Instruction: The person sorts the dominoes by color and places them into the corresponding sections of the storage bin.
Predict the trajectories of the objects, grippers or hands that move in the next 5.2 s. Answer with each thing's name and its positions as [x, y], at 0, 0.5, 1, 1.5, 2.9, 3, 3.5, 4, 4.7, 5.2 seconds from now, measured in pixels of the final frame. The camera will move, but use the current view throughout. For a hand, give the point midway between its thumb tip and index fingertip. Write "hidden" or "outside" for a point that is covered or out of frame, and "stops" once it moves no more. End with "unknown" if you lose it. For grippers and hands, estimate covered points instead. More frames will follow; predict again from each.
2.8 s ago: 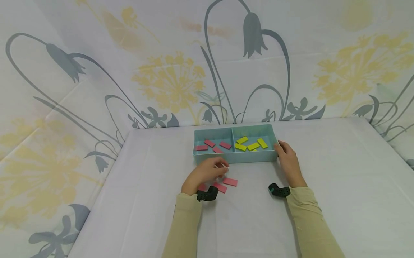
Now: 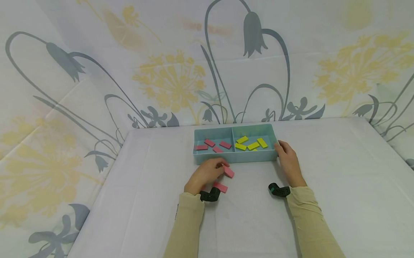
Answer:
pink domino: [228, 172] [230, 169] [230, 167] [230, 161] [220, 148] [225, 146] [227, 142] stops
left hand: [227, 168] [228, 164] [229, 163] [229, 158] [224, 150] [224, 150] [224, 150] [225, 152] [224, 151] [225, 160]

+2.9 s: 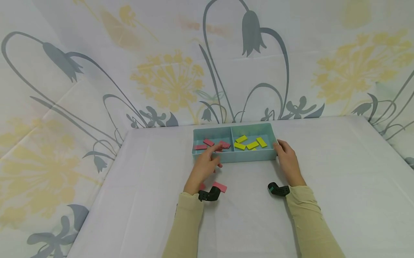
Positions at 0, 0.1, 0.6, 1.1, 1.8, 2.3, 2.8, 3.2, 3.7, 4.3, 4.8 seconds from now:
pink domino: [219, 148] [224, 146] [226, 142] stops
left hand: [223, 149] [223, 150] [223, 150] [224, 152] [224, 151] [225, 160] [221, 167] [221, 167] [224, 169] [227, 168] [225, 177]

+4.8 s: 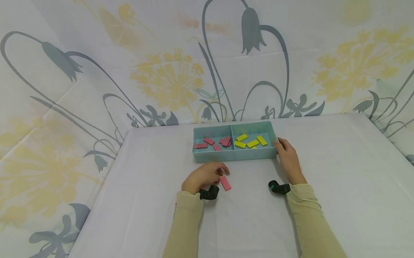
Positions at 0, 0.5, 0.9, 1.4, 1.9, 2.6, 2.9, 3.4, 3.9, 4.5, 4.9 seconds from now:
pink domino: [225, 183] [228, 183] [232, 186] [235, 183] [237, 183] [238, 177] [236, 170] [230, 163] [217, 150] [208, 148] [209, 148]
left hand: [226, 175] [227, 179] [229, 182] [230, 181] [233, 180] [237, 177] [235, 168] [228, 161] [216, 148] [204, 146] [207, 148]

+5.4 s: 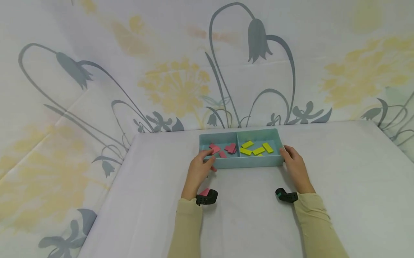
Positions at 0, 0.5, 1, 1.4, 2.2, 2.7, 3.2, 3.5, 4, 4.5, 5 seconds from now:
pink domino: [205, 192] [205, 192] [205, 192] [205, 192] [205, 192] [205, 192] [201, 194] [199, 196] [204, 191] [210, 187] [210, 183]
left hand: [216, 152] [216, 153] [217, 155] [217, 155] [208, 152] [212, 176] [213, 186] [214, 187] [212, 183] [212, 175] [213, 170]

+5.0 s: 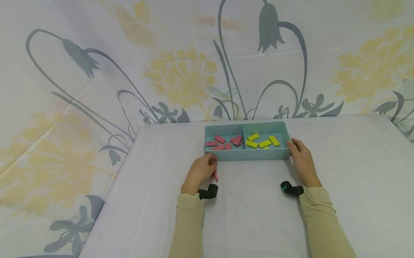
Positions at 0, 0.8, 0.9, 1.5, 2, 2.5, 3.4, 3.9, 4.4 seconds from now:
pink domino: [215, 175] [215, 176] [217, 174] [222, 166] [223, 162] [223, 155] [223, 148] [224, 143] [226, 145]
left hand: [218, 163] [222, 168] [223, 166] [224, 162] [224, 159] [223, 154] [223, 149] [225, 144] [228, 144]

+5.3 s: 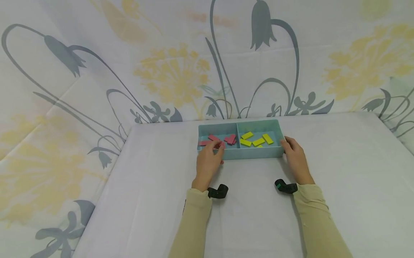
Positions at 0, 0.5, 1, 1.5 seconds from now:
pink domino: [220, 144] [217, 143] [225, 135] [225, 135]

